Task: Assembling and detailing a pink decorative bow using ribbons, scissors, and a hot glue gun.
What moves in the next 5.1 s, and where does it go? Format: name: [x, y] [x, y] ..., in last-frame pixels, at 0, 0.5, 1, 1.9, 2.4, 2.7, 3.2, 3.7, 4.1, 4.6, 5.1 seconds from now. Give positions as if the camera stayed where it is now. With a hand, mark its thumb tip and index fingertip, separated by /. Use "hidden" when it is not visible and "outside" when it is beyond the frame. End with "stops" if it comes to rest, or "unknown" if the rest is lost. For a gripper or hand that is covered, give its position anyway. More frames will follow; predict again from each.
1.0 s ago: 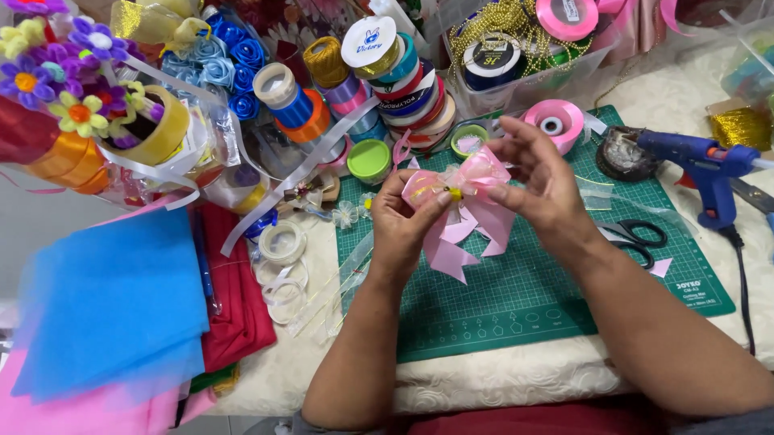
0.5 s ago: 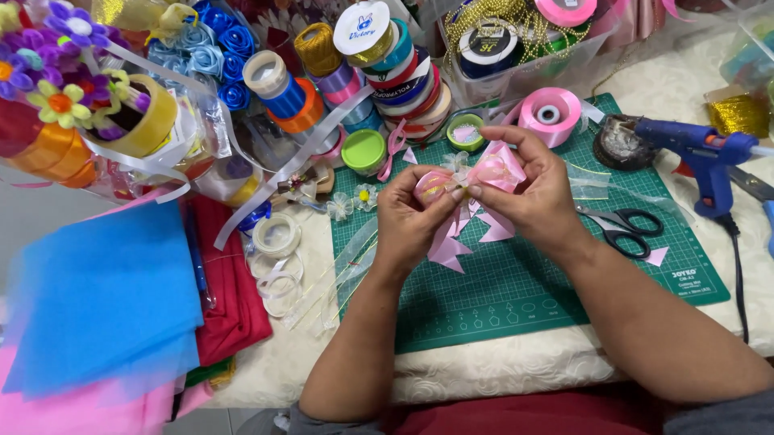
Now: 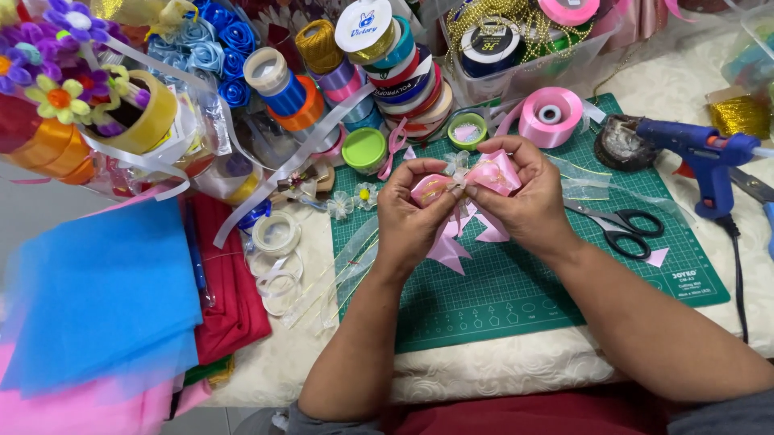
pink ribbon bow with yellow center: [466, 190] [462, 192] [471, 175] [465, 192] [419, 172] [426, 172] [441, 174] [371, 150] [197, 248] [108, 251] [159, 237]
left hand: [462, 191]/[444, 166] [463, 194]/[438, 157] [404, 176]/[412, 139] [466, 201]/[440, 136] [404, 168]/[382, 135] [407, 168]/[390, 136] [424, 175]/[404, 139] [351, 166]/[332, 129] [163, 269]/[105, 198] [85, 257]/[44, 234] [138, 276]/[84, 267]
right hand: [465, 190]/[484, 147] [464, 196]/[481, 139] [484, 169]/[497, 124] [472, 181]/[484, 138] [464, 200]/[465, 155] [468, 187]/[458, 171] [455, 200]/[450, 194] [533, 118]/[531, 136] [530, 119]/[528, 134] [525, 124]/[525, 136] [528, 119]/[533, 136]

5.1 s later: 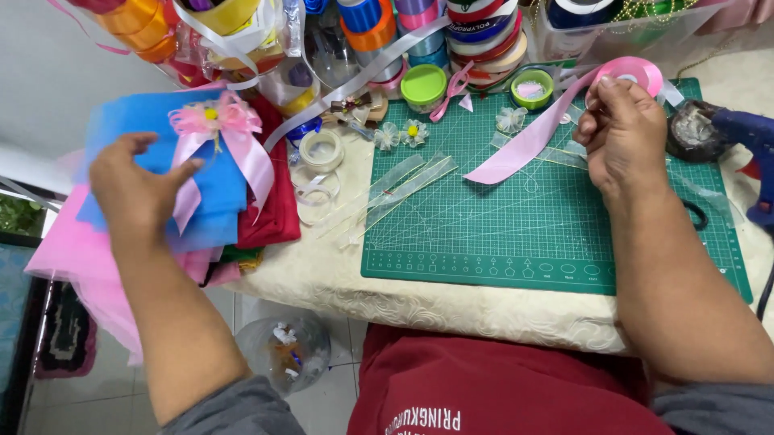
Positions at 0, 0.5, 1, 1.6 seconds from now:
pink ribbon bow with yellow center: [215, 124] [256, 121] [319, 128] [326, 135]
left hand: [192, 156]/[148, 135] [220, 106]/[242, 103] [251, 182]/[232, 150] [421, 182]/[406, 158]
right hand: [601, 78]/[601, 96] [600, 79]/[602, 97] [601, 77]/[601, 94] [588, 88]/[590, 96]

